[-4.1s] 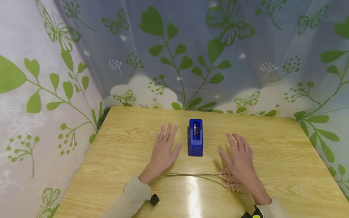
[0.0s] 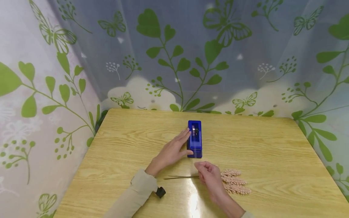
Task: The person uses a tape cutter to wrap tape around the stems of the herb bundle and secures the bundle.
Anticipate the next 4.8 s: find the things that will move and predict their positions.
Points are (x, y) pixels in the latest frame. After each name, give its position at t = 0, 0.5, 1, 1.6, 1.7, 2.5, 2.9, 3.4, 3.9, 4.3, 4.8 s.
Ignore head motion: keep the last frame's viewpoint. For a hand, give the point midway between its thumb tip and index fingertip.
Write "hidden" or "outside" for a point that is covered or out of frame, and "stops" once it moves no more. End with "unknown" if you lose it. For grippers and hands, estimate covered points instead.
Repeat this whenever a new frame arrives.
bundle of pink dried flower stems: (228, 180) (228, 180) (228, 180) (228, 180) (228, 180) (228, 179) (228, 179) (228, 179) (228, 179) (228, 176) (227, 170)
left hand: (191, 140) (191, 141) (187, 152) (186, 173) (187, 175) (186, 175) (187, 175) (185, 175) (185, 171) (187, 168) (189, 165)

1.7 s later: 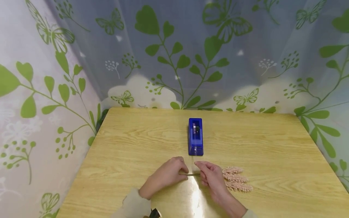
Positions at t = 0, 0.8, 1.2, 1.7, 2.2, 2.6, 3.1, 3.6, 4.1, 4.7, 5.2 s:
bundle of pink dried flower stems: (229, 177) (227, 175) (228, 174) (227, 174) (228, 174) (228, 171) (227, 166) (230, 164) (229, 162) stops
left hand: (188, 173) (187, 173) (188, 173) (186, 173) (186, 170) (188, 166) (190, 163) (192, 160) (192, 159) stops

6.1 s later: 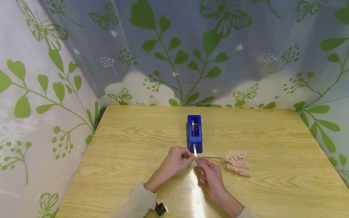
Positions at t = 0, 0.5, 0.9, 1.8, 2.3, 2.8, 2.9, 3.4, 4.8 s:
bundle of pink dried flower stems: (230, 161) (230, 161) (230, 161) (230, 161) (230, 161) (236, 160) (236, 159) (237, 161) (238, 162)
right hand: (195, 158) (200, 160) (195, 158) (195, 156) (189, 164) (201, 148) (202, 150) (200, 156) (200, 157)

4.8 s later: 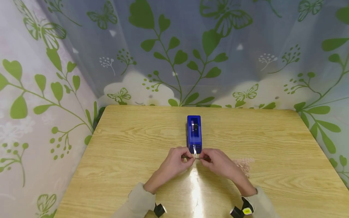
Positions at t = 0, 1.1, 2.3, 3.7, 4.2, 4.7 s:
bundle of pink dried flower stems: (237, 163) (238, 164) (233, 159) stops

